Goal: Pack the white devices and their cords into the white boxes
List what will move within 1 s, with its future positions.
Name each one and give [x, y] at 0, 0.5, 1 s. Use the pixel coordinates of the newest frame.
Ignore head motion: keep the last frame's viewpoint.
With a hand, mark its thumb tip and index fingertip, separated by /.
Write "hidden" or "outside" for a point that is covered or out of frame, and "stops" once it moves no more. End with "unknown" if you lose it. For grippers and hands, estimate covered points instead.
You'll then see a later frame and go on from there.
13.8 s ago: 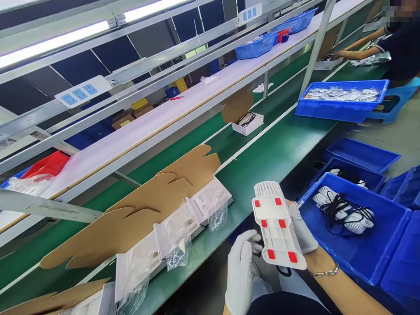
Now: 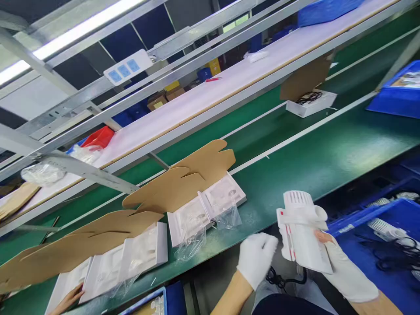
white device with red pads and black cord: hidden [267, 258] [262, 244]
clear plastic bag: [227, 214] [232, 212] [246, 206]
left hand: [266, 235]/[272, 248] [224, 209]/[227, 207] [241, 208]/[243, 213]

